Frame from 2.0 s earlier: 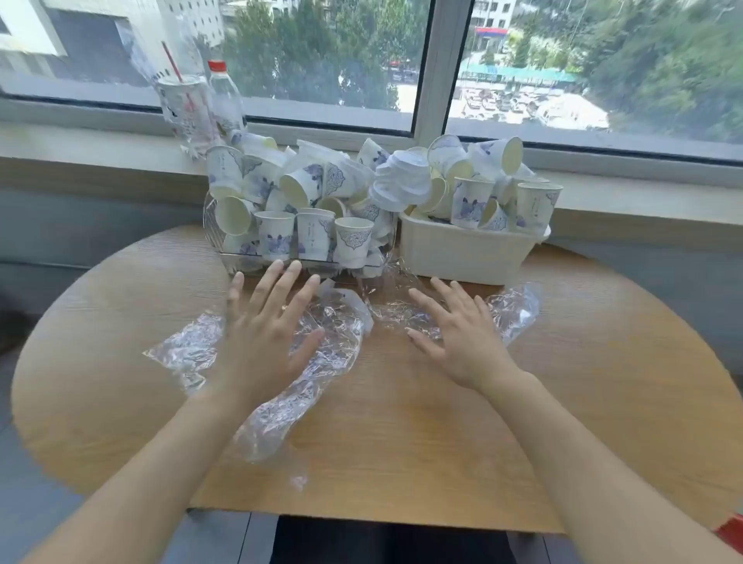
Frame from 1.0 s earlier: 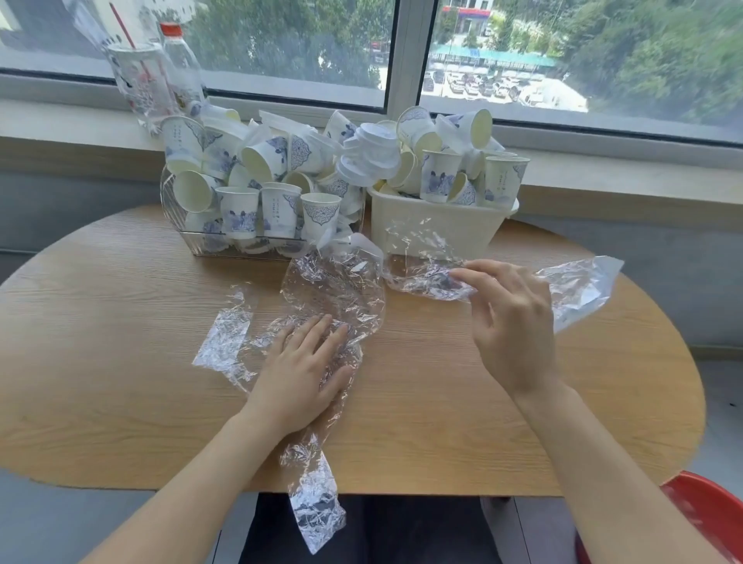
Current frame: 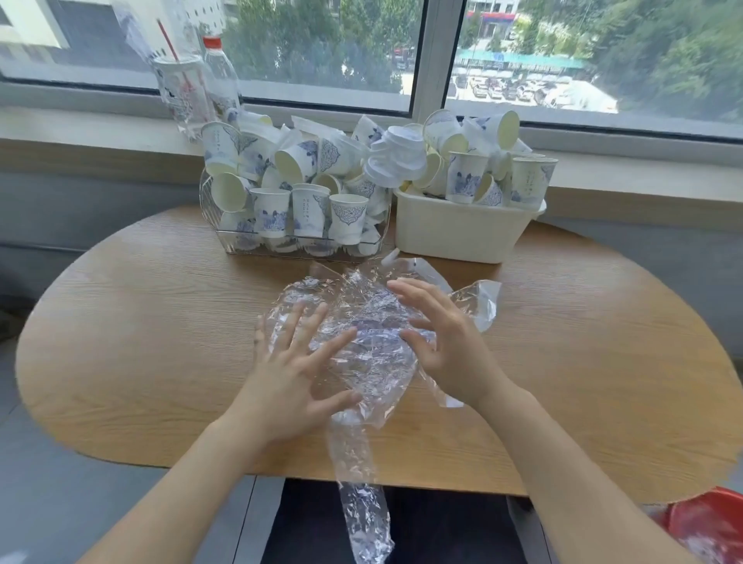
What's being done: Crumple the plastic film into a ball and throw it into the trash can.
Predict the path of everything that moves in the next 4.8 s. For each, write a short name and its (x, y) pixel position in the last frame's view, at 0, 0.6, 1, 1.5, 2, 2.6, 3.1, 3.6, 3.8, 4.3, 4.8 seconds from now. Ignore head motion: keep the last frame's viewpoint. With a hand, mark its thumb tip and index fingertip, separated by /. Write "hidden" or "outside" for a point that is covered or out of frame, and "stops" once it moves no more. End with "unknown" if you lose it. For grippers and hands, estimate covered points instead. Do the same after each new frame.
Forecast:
large clear plastic film: (354, 355) (360, 357) (367, 341) (380, 342) (385, 338) (474, 348) (720, 469) outside outside outside outside
small clear plastic film: (406, 312) (392, 334) (390, 329) (391, 335) (396, 337) (475, 345) (707, 461) outside outside outside outside
left hand: (360, 391)/(354, 325) (357, 415)/(348, 333) (363, 371)/(351, 308) (376, 341)/(367, 306) (391, 370)/(381, 314) (493, 394)/(464, 298) (658, 476)/(713, 406) outside outside outside outside/(725, 547)
right hand: (399, 334)/(389, 284) (385, 355)/(399, 288) (388, 344)/(395, 299) (393, 348)/(387, 305) (403, 347)/(412, 298) (502, 360)/(498, 305) (684, 479)/(732, 408) outside outside outside outside

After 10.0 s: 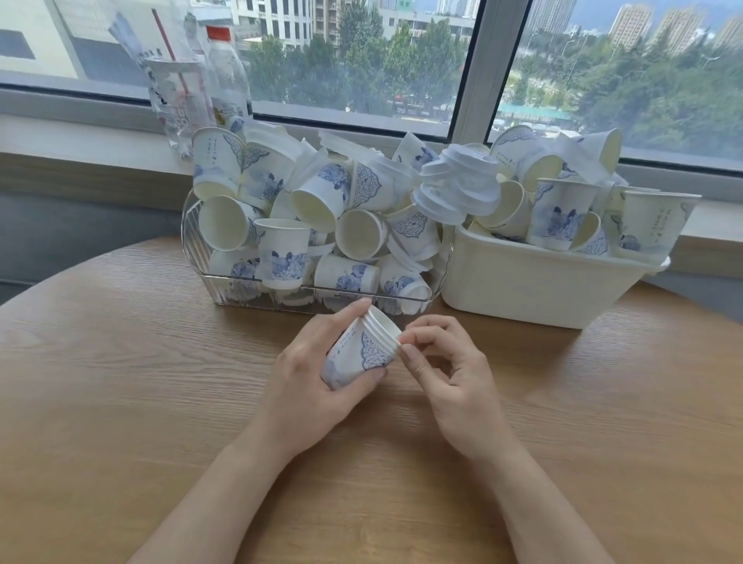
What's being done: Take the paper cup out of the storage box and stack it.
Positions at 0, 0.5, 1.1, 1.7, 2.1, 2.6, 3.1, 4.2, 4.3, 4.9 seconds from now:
blue-patterned paper cup: (358, 352) (329, 329) (231, 311) (245, 316) (246, 311) (249, 312) (253, 316) (242, 309) (226, 307) (212, 306)
blue-patterned paper cup: (380, 329) (345, 303) (240, 286) hidden hidden hidden hidden hidden hidden hidden
blue-patterned paper cup: (282, 252) (282, 252) (285, 252) (269, 256) (257, 272) (260, 281) (266, 284) hidden hidden hidden
blue-patterned paper cup: (322, 195) (322, 195) (322, 195) (322, 195) (322, 195) (329, 187) (338, 206) (247, 275) (227, 270) (213, 271)
blue-patterned paper cup: (228, 222) (228, 222) (228, 222) (228, 222) (228, 222) (228, 222) (228, 222) (228, 222) (228, 222) (253, 222)
left hand: (380, 371)/(364, 300) (349, 336)/(318, 277) (247, 311)/(202, 259) (260, 320)/(218, 264) (260, 316)/(220, 255) (263, 315)/(228, 258) (268, 317)/(233, 260) (253, 308)/(217, 254) (238, 304)/(198, 253) (230, 306)/(166, 254)
right hand: (400, 345)/(396, 339) (375, 311)/(375, 286) (293, 235)/(288, 217) (292, 252)/(284, 259) (276, 270)/(268, 281) (319, 246)/(316, 215) (341, 226)/(355, 199) (272, 242)/(252, 239) (258, 237)/(241, 230) (254, 244)/(271, 231)

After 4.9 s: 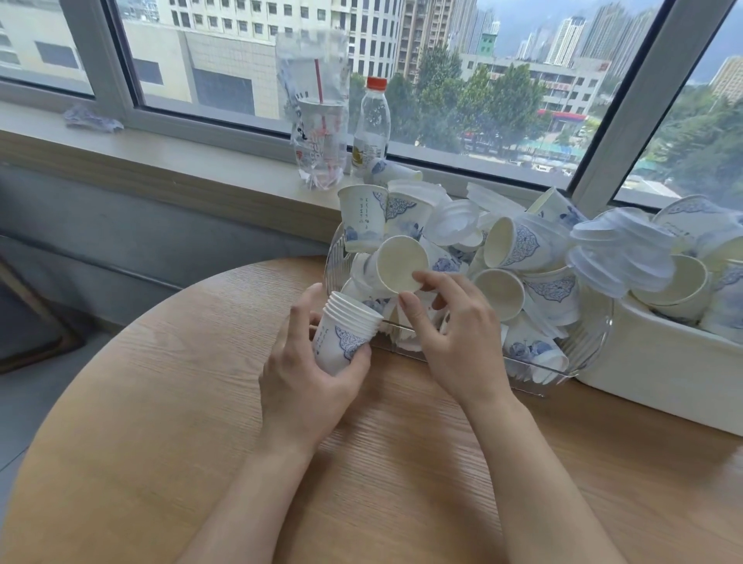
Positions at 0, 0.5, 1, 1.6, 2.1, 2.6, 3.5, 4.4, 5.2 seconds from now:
blue-patterned paper cup: (340, 341) (346, 343) (361, 351) (357, 348) (344, 341) (376, 357) (426, 367) (421, 368) (414, 366)
blue-patterned paper cup: (396, 265) (425, 276) (404, 289) (372, 310) (355, 299) hidden hidden hidden hidden
blue-patterned paper cup: (363, 216) (363, 216) (363, 216) (363, 216) (357, 245) (409, 301) (455, 330) (461, 332) hidden
blue-patterned paper cup: (498, 294) (498, 294) (498, 294) (498, 294) (498, 294) (498, 294) (507, 296) (505, 296) (456, 318)
left hand: (367, 348)/(319, 288) (370, 351)/(328, 288) (387, 365)/(354, 290) (382, 355)/(353, 291) (370, 342)/(328, 280) (401, 369)/(368, 294) (446, 378)/(421, 306) (446, 383)/(419, 302) (436, 371)/(414, 298)
right hand: (406, 291)/(415, 276) (453, 275)/(451, 286) (446, 279)/(436, 293) (399, 306)/(405, 289) (373, 234)/(373, 236) (439, 308)/(430, 310) (520, 323)/(519, 302) (545, 291)/(532, 281) (457, 325)/(464, 291)

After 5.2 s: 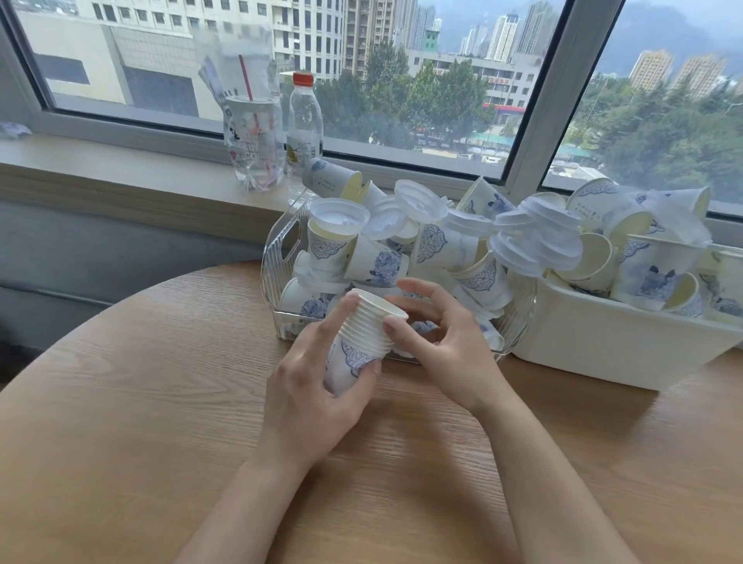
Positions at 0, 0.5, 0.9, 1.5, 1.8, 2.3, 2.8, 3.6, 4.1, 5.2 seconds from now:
blue-patterned paper cup: (352, 359) (307, 340) (308, 339) (328, 348) (329, 351) (312, 351) (273, 343) (231, 326) (224, 328) (224, 328)
blue-patterned paper cup: (378, 308) (314, 283) (311, 284) hidden hidden hidden hidden hidden hidden hidden
blue-patterned paper cup: (376, 263) (373, 259) (371, 252) (355, 255) (336, 273) (318, 299) (275, 298) (227, 278) (221, 277) (221, 277)
blue-patterned paper cup: (332, 244) (332, 244) (332, 244) (332, 244) (332, 244) (332, 244) (332, 244) (332, 244) (321, 244) (292, 309)
white plastic cup lid: (339, 215) (339, 215) (339, 215) (339, 215) (339, 215) (339, 215) (339, 215) (339, 215) (322, 214) (331, 258)
left hand: (374, 362)/(348, 293) (332, 337)/(285, 279) (333, 336)/(286, 276) (350, 350)/(311, 280) (354, 353)/(305, 273) (338, 353)/(288, 282) (293, 348)/(239, 287) (251, 317)/(193, 267) (319, 335)/(293, 288) (308, 320)/(262, 276)
right hand: (389, 315)/(397, 281) (370, 270)/(376, 238) (372, 268)/(375, 230) (371, 255)/(388, 198) (357, 279)/(361, 233) (342, 306)/(333, 278) (304, 353)/(304, 296) (318, 326)/(316, 293) (333, 239)/(332, 234) (344, 275)/(338, 268)

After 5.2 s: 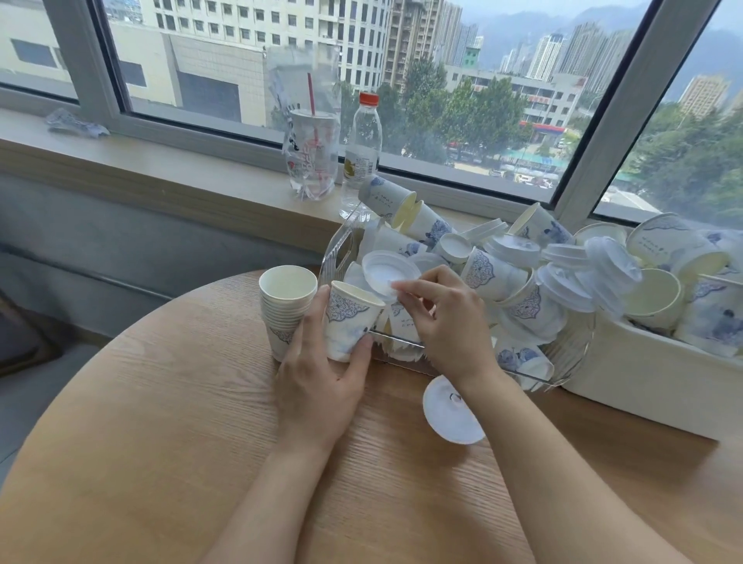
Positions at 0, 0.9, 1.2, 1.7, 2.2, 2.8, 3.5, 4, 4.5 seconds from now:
blue-patterned paper cup: (349, 321) (345, 320) (348, 321) (351, 319) (351, 328) (356, 329) (353, 322) (370, 331) (405, 357)
white plastic cup lid: (390, 274) (372, 285) stops
blue-patterned paper cup: (388, 200) (388, 200) (386, 200) (383, 197) (379, 278) (367, 297) (365, 294) (382, 302) hidden
blue-patterned paper cup: (426, 224) (426, 224) (426, 224) (426, 224) (426, 224) (426, 224) (424, 224) (429, 211) (427, 312)
left hand: (366, 334)/(324, 287) (359, 332)/(324, 280) (362, 332)/(328, 279) (366, 333)/(329, 280) (372, 338)/(330, 282) (371, 341)/(341, 285) (370, 338)/(338, 281) (385, 345)/(356, 284) (415, 372)/(384, 301)
right hand: (400, 291)/(393, 284) (412, 254)/(403, 235) (407, 222)/(398, 199) (407, 199)/(399, 187) (401, 272)/(401, 262) (398, 285)/(398, 271) (426, 224)/(414, 223) (454, 204)/(452, 201) (453, 320)/(453, 321)

